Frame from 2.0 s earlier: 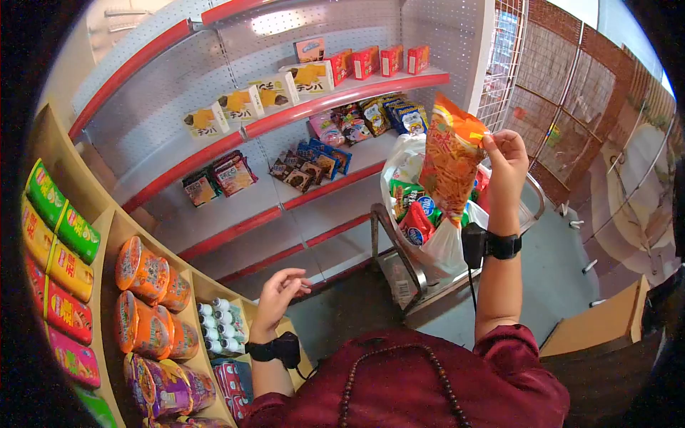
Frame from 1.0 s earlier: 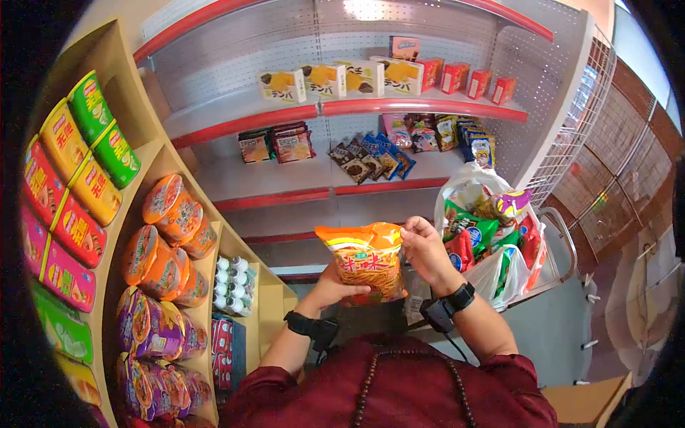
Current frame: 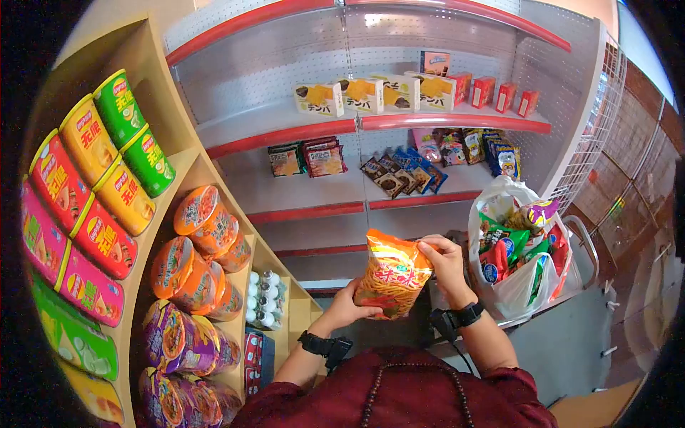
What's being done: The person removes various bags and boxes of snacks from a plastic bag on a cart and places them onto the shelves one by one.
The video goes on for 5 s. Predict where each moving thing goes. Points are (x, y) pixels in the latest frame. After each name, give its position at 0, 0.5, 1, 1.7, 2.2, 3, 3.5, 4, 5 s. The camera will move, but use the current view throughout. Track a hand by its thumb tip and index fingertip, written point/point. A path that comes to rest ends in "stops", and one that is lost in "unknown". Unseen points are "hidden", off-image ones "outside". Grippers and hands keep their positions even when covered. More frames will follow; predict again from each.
orange snack bag: (393, 275) (366, 266) (364, 263) (364, 259) (388, 257) (405, 257) (434, 261) (457, 226) (446, 212)
metal cart: (508, 305) (501, 295) (503, 296) (503, 306) (520, 318) (526, 321) (525, 312) (530, 305) (523, 301)
left hand: (381, 311)/(369, 277) (356, 296)/(343, 279) (357, 295)/(344, 277) (358, 289)/(346, 274) (379, 287)/(367, 271) (393, 286)/(384, 270) (415, 282)/(411, 268) (449, 244)/(444, 240) (437, 214)/(435, 211)
right hand: (421, 245)/(418, 242) (458, 291)/(461, 272) (468, 305)/(469, 294) (499, 332)/(499, 318) (521, 358)/(518, 343) (531, 358)/(541, 347) (524, 360)/(541, 349) (522, 358)/(538, 351) (534, 321)/(539, 324)

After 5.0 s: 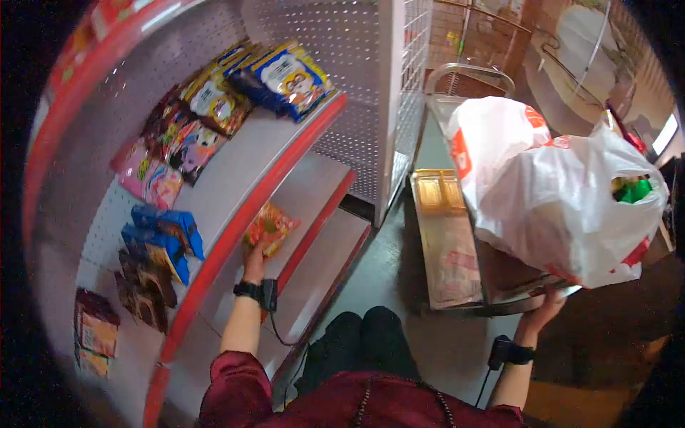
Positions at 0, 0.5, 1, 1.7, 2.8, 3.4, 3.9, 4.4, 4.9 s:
orange snack bag: (269, 229) (237, 216) (233, 218) (236, 228) stops
yellow and purple snack bag: (600, 155) (600, 155) (600, 155) (600, 155) (600, 155) (602, 157) (599, 142) (509, 38) (356, 272)
white plastic bag with orange print: (573, 209) (573, 209) (573, 209) (573, 209) (557, 182) (549, 165) stops
metal cart: (492, 241) (472, 251) (484, 260) (498, 287) (495, 295) (501, 295) (499, 297) (494, 289) (479, 262)
left hand: (263, 237)/(260, 232) (241, 223)/(236, 215) (226, 220)/(230, 211) (561, 287)/(589, 292) (546, 223)/(548, 201) (604, 181)/(632, 143) (627, 133)/(628, 114) outside (328, 245)/(321, 238)
right hand: (556, 280)/(560, 269) (560, 283)/(557, 271) (562, 282)/(559, 273) (555, 284)/(566, 278) (551, 291)/(562, 287) (550, 292)/(563, 285) (552, 294)/(566, 287) (550, 295)/(562, 283) (558, 285)/(560, 269)

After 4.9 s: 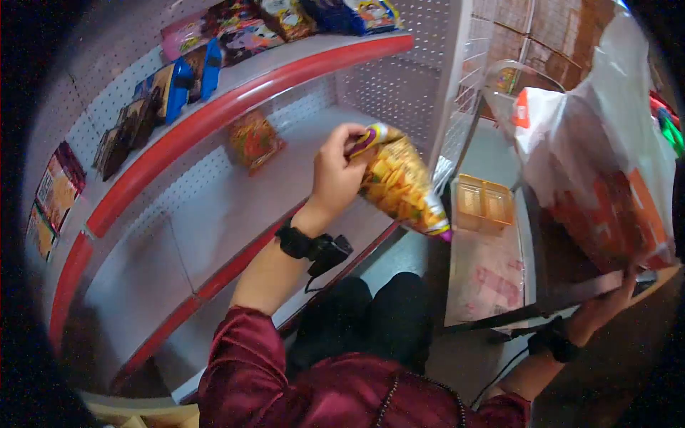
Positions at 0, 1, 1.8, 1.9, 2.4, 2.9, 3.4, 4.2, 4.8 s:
yellow and purple snack bag: (400, 182) (263, 147) (209, 176) (207, 175) (218, 167) stops
metal cart: (541, 241) (528, 237) (526, 238) (524, 239) (525, 240) (557, 244) (575, 253) stops
left hand: (367, 147)/(361, 133) (263, 122)/(241, 112) (198, 162)/(189, 158) (194, 162)/(186, 159) (204, 158)/(192, 153) (261, 160)/(254, 142) (636, 162)/(664, 116) (587, 129)/(582, 114) (556, 176)/(568, 139)
right hand: (633, 264)/(630, 249) (625, 276)/(636, 261) (623, 276)/(632, 262) (622, 275)/(631, 262) (627, 274)/(634, 262) (637, 264)/(636, 254) (633, 262)/(640, 255) (634, 269)/(637, 266) (635, 268)/(640, 265)

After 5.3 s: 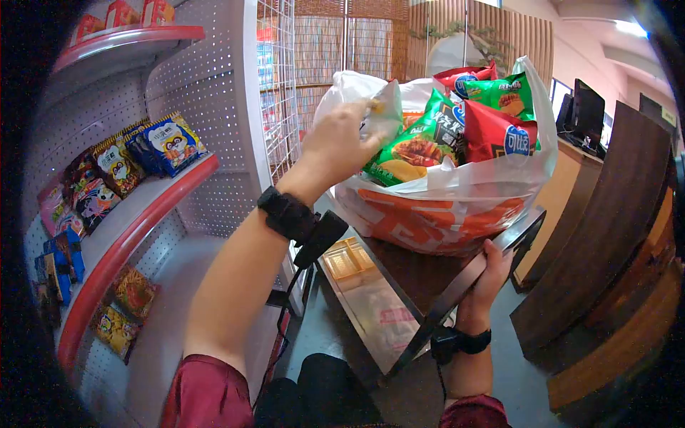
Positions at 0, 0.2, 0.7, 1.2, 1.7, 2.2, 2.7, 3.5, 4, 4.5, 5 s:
green chip bag: (418, 146) (418, 146) (437, 135) (374, 101) (233, 288) (116, 356) (101, 364) stops
metal cart: (412, 276) (415, 276) (418, 280) (401, 285) (361, 286) (345, 291) (341, 292) (347, 289) (392, 280) (406, 284) (405, 294)
left hand: (376, 130)/(370, 109) (381, 139)/(375, 116) (426, 164)/(398, 148) (355, 76)/(337, 80) (215, 278)/(212, 273) (118, 387)/(117, 388) (101, 380)/(100, 384) (107, 384)/(101, 386) (127, 355)/(123, 352) (252, 290)/(245, 278) (355, 203)/(356, 135)
right hand: (492, 240)/(499, 229) (493, 240)/(501, 225) (491, 241)/(501, 226) (493, 242)/(493, 233) (496, 236)/(481, 227) (485, 244)/(482, 234) (480, 248)/(478, 237) (484, 243)/(479, 234) (490, 239)/(490, 232) (491, 243)/(516, 232) (489, 246)/(539, 229)

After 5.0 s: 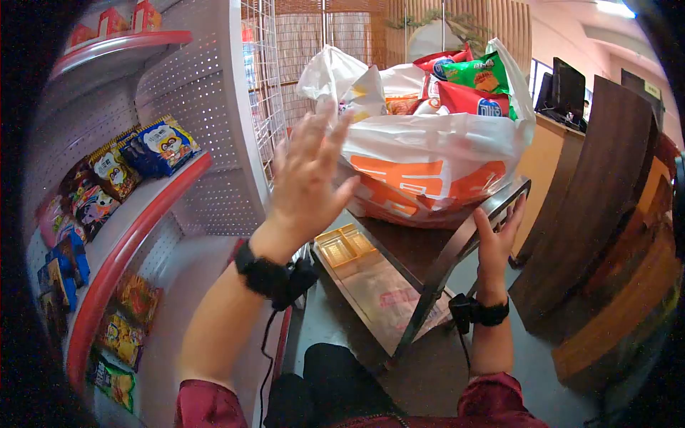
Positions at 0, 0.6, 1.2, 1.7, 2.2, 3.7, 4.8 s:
white plastic bag with orange print: (428, 152) (422, 153) (421, 142) (322, 197) (231, 252) (289, 314) (322, 309)
left hand: (350, 175)/(349, 113) (336, 121)/(324, 119) (317, 79)/(320, 69) (207, 79)/(202, 47) (77, 127)/(103, 121) (229, 323)/(228, 318) (276, 321)/(281, 318)
right hand: (477, 210)/(523, 192) (520, 123)/(534, 124) (527, 113)/(520, 120) (452, 81)/(441, 76) (332, 111)/(315, 108) (341, 280)/(336, 280) (383, 299)/(380, 298)

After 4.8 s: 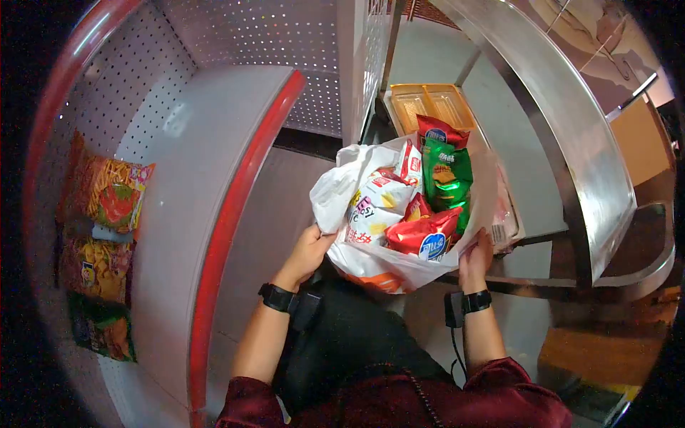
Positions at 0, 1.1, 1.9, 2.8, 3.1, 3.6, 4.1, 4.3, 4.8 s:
green chip bag: (446, 178) (446, 178) (452, 288) (284, 322) (269, 318) (259, 322) (211, 386) (128, 346) (111, 336)
white plastic bag with orange print: (402, 214) (385, 247) (380, 254) stops
left hand: (338, 232)/(344, 223) (320, 269)/(311, 250) (331, 278)/(322, 265) (292, 293)/(273, 275) (250, 287)/(258, 273) (268, 315)/(233, 293) (255, 368)/(218, 332) (146, 374)/(132, 359) (118, 359)/(109, 347)
right hand: (483, 230)/(478, 225) (457, 260)/(462, 253) (458, 252)/(463, 245) (368, 252)/(362, 232) (330, 285)/(334, 245) (324, 285)/(325, 244) (337, 272)/(325, 244) (349, 259)/(339, 249) (388, 225)/(380, 221)

